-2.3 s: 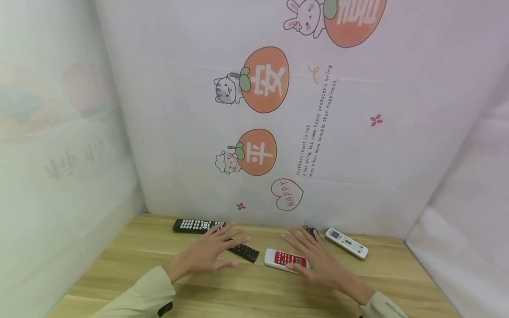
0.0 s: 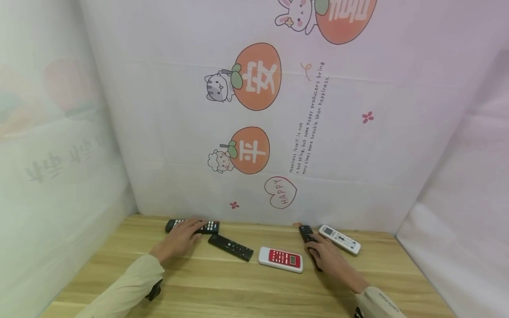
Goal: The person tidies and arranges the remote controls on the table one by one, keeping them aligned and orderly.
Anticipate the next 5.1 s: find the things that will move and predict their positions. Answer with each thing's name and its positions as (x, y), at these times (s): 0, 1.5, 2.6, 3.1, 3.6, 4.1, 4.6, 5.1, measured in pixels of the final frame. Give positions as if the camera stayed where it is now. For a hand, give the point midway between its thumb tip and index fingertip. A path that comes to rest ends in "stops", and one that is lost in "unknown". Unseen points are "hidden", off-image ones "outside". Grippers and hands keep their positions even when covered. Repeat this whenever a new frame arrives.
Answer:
black remote with white buttons: (192, 226) (195, 231) (192, 240) stops
long black remote: (311, 246) (314, 248) (314, 248) (310, 246) (300, 251) (284, 263) (275, 286) (274, 291)
left hand: (209, 228) (202, 230) (201, 234) stops
right hand: (313, 248) (320, 243) (325, 245) (320, 241) (310, 246) (294, 260) (285, 281) (284, 288)

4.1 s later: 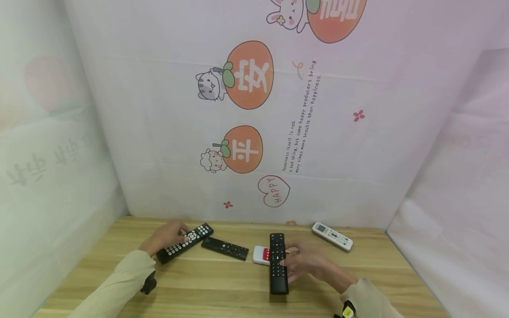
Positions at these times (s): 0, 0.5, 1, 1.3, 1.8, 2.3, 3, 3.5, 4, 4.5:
long black remote: (278, 262) (269, 285) (268, 290) (270, 287) stops
red and white remote: (266, 255) (266, 255) (266, 255) (266, 255) (266, 255) (266, 255) (266, 255) (276, 247) (276, 246) (277, 240)
right hand: (288, 258) (279, 279) (278, 286) (280, 281) (281, 280) (282, 276) (290, 253) (288, 242) (289, 250) (293, 249)

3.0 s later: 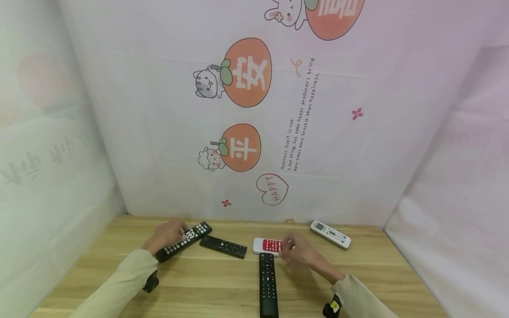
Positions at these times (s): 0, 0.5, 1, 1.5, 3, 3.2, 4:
red and white remote: (274, 246) (274, 247) (273, 246) (276, 240) (294, 250) (294, 252) (294, 266)
right hand: (288, 252) (286, 241) (287, 249) (291, 248) (298, 233) (300, 234) (300, 248)

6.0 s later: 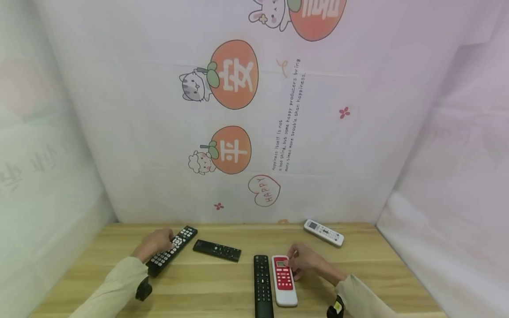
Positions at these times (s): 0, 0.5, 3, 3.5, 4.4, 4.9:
white remote with screen: (324, 232) (324, 232) (319, 229) (318, 231) (318, 239) (315, 241)
right hand: (293, 262) (293, 262) (320, 227) (322, 230) (319, 232) (318, 233)

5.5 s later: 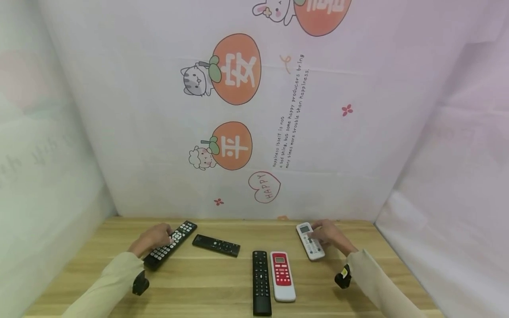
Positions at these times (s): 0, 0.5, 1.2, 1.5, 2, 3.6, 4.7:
white remote with screen: (310, 241) (304, 244) (305, 255) (305, 264) (303, 272) stops
left hand: (177, 237) (177, 238) (177, 238) (177, 238) (177, 237) (179, 232) (217, 231)
right hand: (316, 233) (310, 232) (310, 243) (310, 252) (308, 258) stops

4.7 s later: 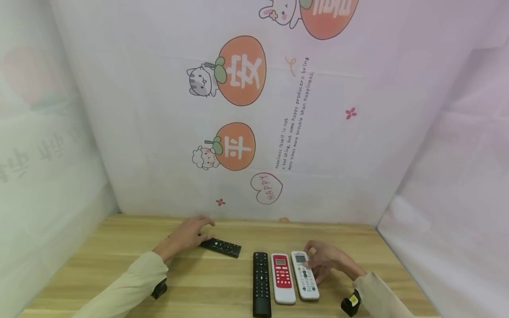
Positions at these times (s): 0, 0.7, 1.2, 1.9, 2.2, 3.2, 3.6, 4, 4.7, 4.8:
short black remote: (219, 246) (217, 245) (220, 248) (214, 254) (219, 254) (228, 264) (236, 269) (236, 275) (236, 279) (236, 280)
left hand: (218, 231) (223, 244) (224, 247) (220, 252) (223, 250) (231, 254) (239, 259) (239, 263) (239, 268) (239, 268)

